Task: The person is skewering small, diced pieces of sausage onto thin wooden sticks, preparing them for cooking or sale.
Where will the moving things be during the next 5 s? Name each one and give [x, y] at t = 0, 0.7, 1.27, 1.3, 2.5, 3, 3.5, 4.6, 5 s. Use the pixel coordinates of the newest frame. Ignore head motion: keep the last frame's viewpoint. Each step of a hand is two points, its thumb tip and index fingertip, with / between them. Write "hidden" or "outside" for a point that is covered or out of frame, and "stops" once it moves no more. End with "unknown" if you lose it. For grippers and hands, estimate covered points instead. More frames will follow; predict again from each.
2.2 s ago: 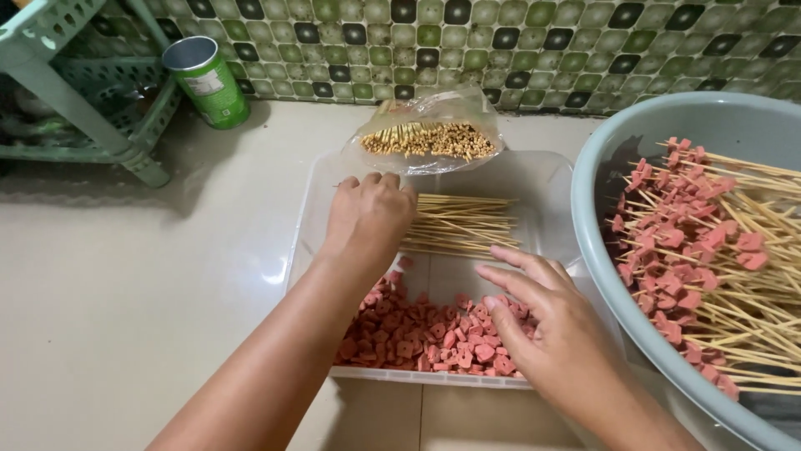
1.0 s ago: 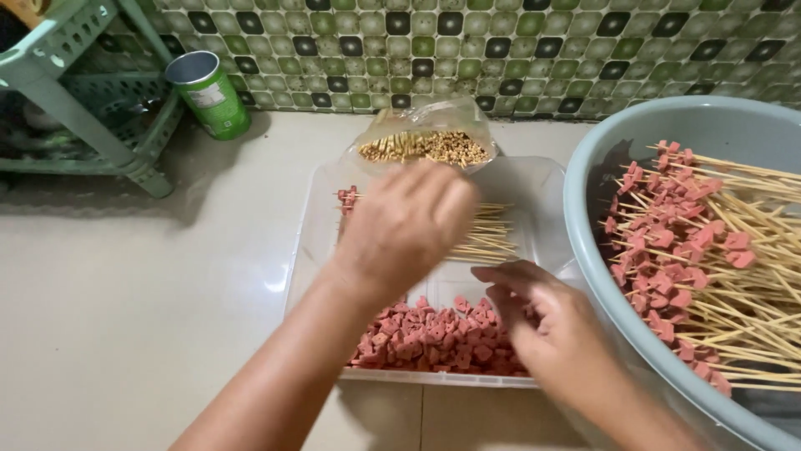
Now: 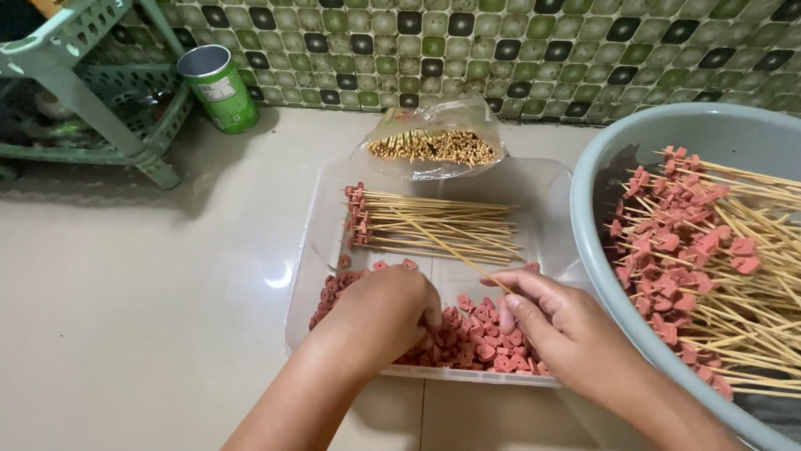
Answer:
thin wooden skewer: [469, 263] [463, 273] [450, 275] [451, 278] [451, 274] [451, 272] [447, 272] hidden hidden
left hand: [408, 329]/[430, 328] [425, 294]/[431, 271] [395, 265]/[399, 241] [391, 257]/[394, 232] [383, 246]/[377, 221] [381, 240]/[377, 212] [416, 268]/[422, 251] [449, 170]/[424, 169] [410, 152]/[408, 153]
right hand: [517, 305]/[490, 284] [517, 315]/[489, 283] [513, 324]/[475, 284] [513, 326]/[474, 286] [517, 325]/[476, 282] [514, 322]/[477, 279] [514, 320]/[479, 281] [505, 311]/[494, 281] [507, 315]/[493, 284]

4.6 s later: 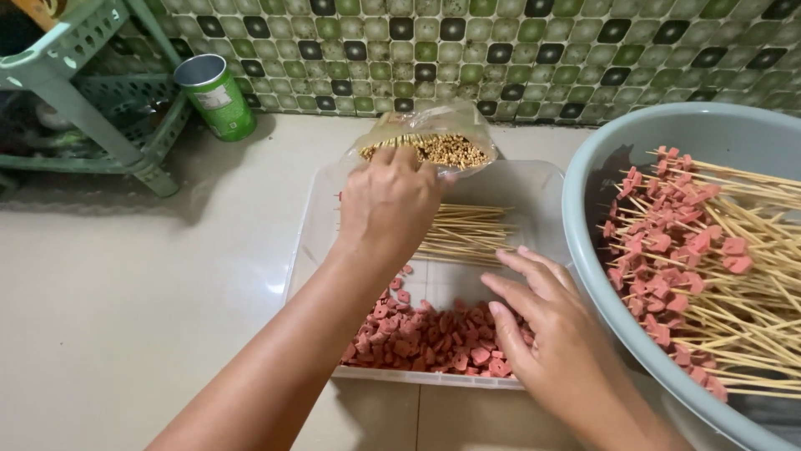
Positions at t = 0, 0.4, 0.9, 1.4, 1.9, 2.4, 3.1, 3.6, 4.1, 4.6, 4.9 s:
thin wooden skewer: hidden hidden hidden [440, 197] [463, 270] [455, 256] [471, 260] [466, 258] [449, 271] stops
small pink sausage piece: hidden hidden hidden hidden hidden hidden hidden [474, 346] [379, 229] stops
left hand: [441, 173]/[417, 173] [403, 156]/[402, 157] [391, 157]/[391, 163] [456, 216]/[461, 214] [548, 369]/[536, 372] [489, 299]/[464, 310] [450, 345]/[461, 343] [459, 341]/[468, 344] [373, 229]/[387, 239] [378, 231]/[383, 234] [370, 228]/[379, 232]
right hand: [497, 312]/[487, 283] [499, 316]/[485, 285] [499, 314]/[485, 287] [511, 305]/[485, 265] [514, 311]/[488, 264] [516, 316]/[488, 305] [514, 307]/[489, 285] [515, 309]/[491, 280] [506, 322]/[470, 283] stops

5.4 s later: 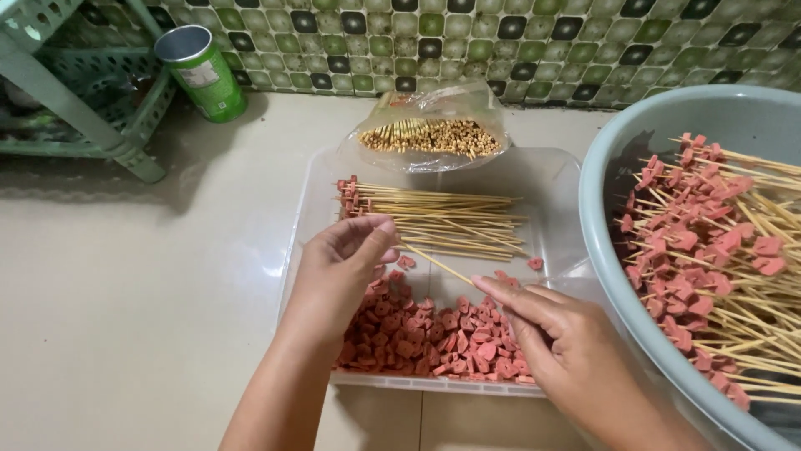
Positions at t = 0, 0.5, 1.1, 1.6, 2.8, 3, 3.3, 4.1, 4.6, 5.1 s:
thin wooden skewer: [453, 272] [468, 297] [459, 252] hidden hidden hidden hidden hidden hidden hidden
thin wooden skewer: hidden hidden hidden hidden hidden hidden hidden [493, 239] [467, 240] [451, 250]
left hand: [392, 232]/[394, 225] [444, 297]/[448, 283] [403, 235]/[403, 246] [415, 204]/[421, 193] [399, 169]/[413, 146] [406, 162]/[422, 145] [403, 153]/[416, 144] [566, 342]/[560, 337] [495, 344]/[509, 329] [385, 187]/[419, 200]
right hand: [517, 327]/[478, 283] [515, 333]/[480, 297] [511, 320]/[492, 282] [512, 322]/[491, 287] [510, 325]/[493, 299] [509, 326]/[492, 299] [508, 330]/[495, 307] [517, 268]/[498, 233] [531, 305]/[498, 276] [525, 316]/[493, 295]

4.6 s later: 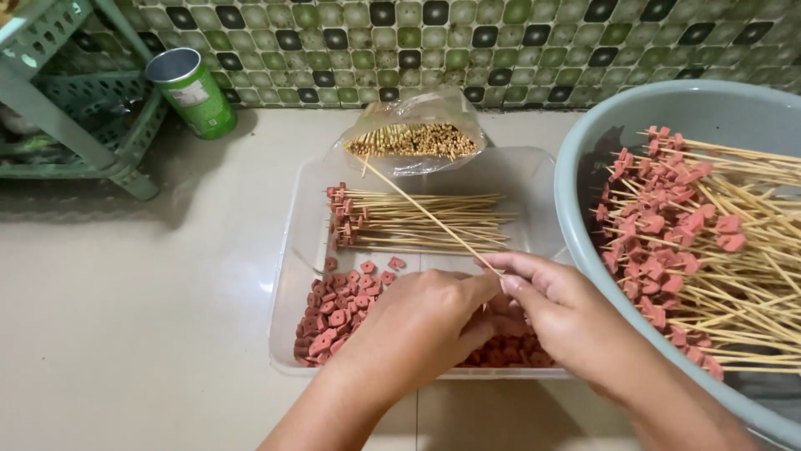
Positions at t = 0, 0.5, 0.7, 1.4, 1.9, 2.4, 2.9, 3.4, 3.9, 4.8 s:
thin wooden skewer: [448, 231] [433, 240] [454, 244] [471, 247] [459, 253] [464, 249] [446, 255] [445, 258] [444, 252] [442, 259]
left hand: [477, 324]/[489, 310] [367, 183]/[399, 193] [406, 210]/[436, 219] [428, 296]/[441, 282] [430, 317]/[448, 310] [433, 299]/[450, 292] [368, 223]/[359, 199] [373, 228]/[365, 210] [382, 236]/[387, 216] [385, 241]/[400, 213]
right hand: [512, 289]/[481, 265] [505, 300]/[476, 283] [513, 293]/[486, 254] [530, 304]/[491, 252] [517, 301]/[486, 264] [522, 303]/[488, 247] [515, 310]/[465, 260] [520, 316]/[469, 266] [520, 312]/[471, 260] [512, 309]/[470, 267]

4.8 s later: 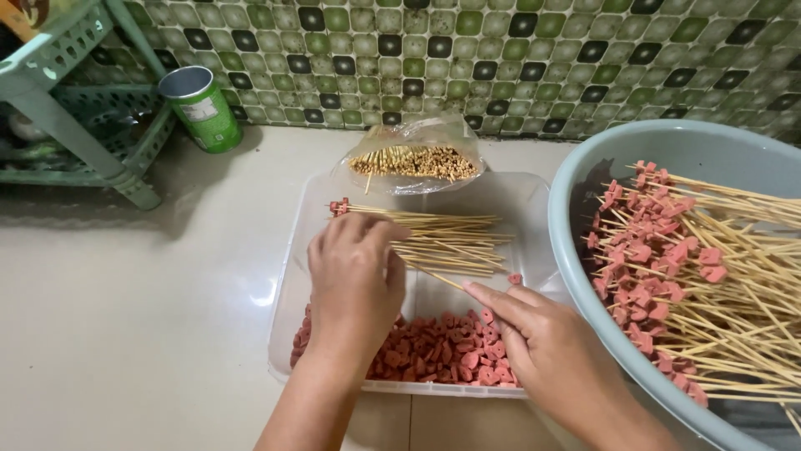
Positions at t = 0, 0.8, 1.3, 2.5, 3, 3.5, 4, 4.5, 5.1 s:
thin wooden skewer: [368, 180] [368, 180] [368, 180] hidden [462, 225] [503, 298] [529, 350] [480, 313] [470, 314]
left hand: [386, 259]/[402, 233] [386, 222]/[386, 225] [401, 210]/[400, 204] [372, 183]/[382, 172] [562, 279]/[554, 278] [575, 434]/[597, 427] [445, 224]/[387, 181] [406, 241]/[410, 250] [388, 237]/[395, 240]
right hand: [507, 330]/[467, 287] [488, 321]/[477, 289] [491, 324]/[478, 299] [493, 326]/[485, 311] [541, 270]/[512, 257] [513, 307]/[482, 280] [502, 309]/[464, 303] [491, 323]/[456, 315] [485, 331]/[451, 323]

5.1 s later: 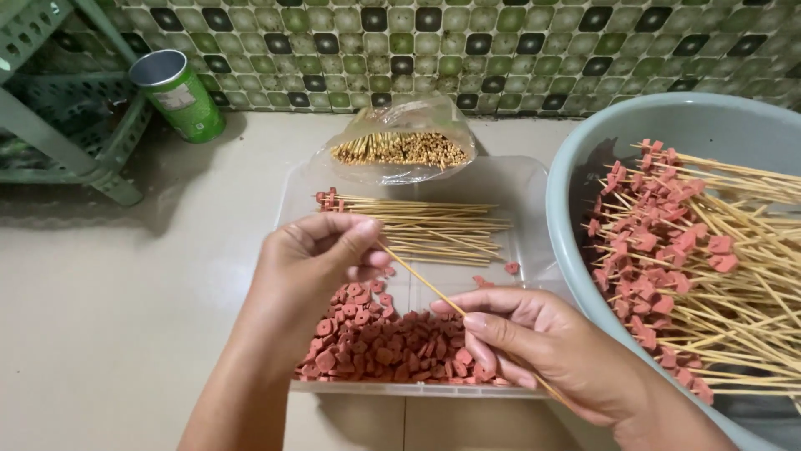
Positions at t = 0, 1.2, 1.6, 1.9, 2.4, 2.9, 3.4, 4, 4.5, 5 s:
thin wooden skewer: [458, 309] [460, 292] [458, 295] [458, 298] [462, 292] [463, 294] [459, 295] [459, 302] [439, 308] [440, 304]
left hand: [369, 229]/[378, 232] [396, 323]/[408, 314] [406, 312]/[413, 303] [400, 299]/[416, 295] [449, 371]/[427, 356] [413, 343]/[426, 333] [412, 349]/[427, 344] [402, 276]/[406, 260] [347, 240]/[341, 216] [347, 237]/[340, 214]
right hand: [475, 326]/[440, 317] [474, 313]/[438, 312] [473, 313]/[436, 315] [475, 313]/[438, 313] [479, 312]/[441, 307] [478, 312]/[440, 309] [477, 311]/[438, 310] [478, 319]/[442, 301] [463, 335]/[428, 304] [463, 331]/[430, 303]

